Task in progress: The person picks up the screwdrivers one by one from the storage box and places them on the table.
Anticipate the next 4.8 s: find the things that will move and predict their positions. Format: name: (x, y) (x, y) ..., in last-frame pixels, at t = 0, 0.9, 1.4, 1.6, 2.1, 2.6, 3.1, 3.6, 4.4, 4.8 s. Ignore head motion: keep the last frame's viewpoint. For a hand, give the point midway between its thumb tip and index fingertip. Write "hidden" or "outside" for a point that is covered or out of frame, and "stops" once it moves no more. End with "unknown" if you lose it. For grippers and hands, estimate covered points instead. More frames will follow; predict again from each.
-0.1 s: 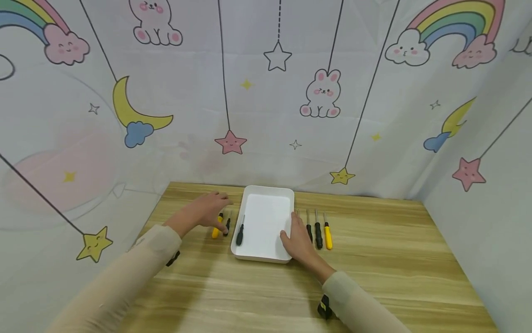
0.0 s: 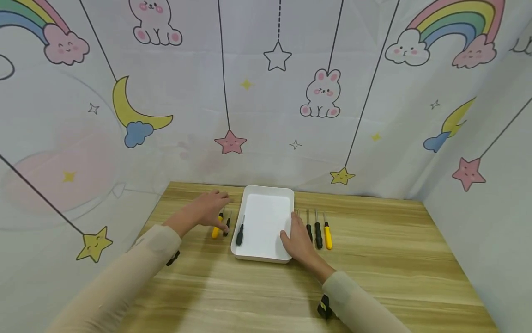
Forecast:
left hand: (228, 215) (236, 209) (241, 218) (241, 220) (243, 225) (241, 231) stops

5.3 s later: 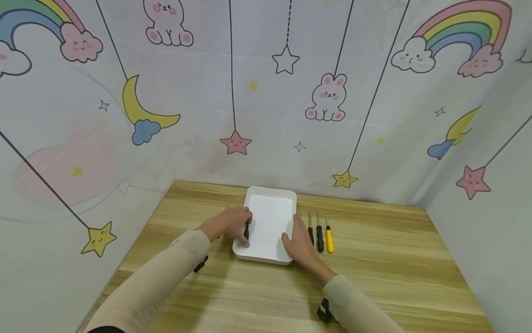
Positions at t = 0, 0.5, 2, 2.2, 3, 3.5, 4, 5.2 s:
dark green-black handled screwdriver: (247, 230) (249, 224) (229, 213) (225, 213) (213, 213) (208, 217) (207, 221) (210, 222)
left hand: (245, 234) (248, 227) (229, 215) (226, 215) (214, 215) (208, 220) (207, 223) (210, 226)

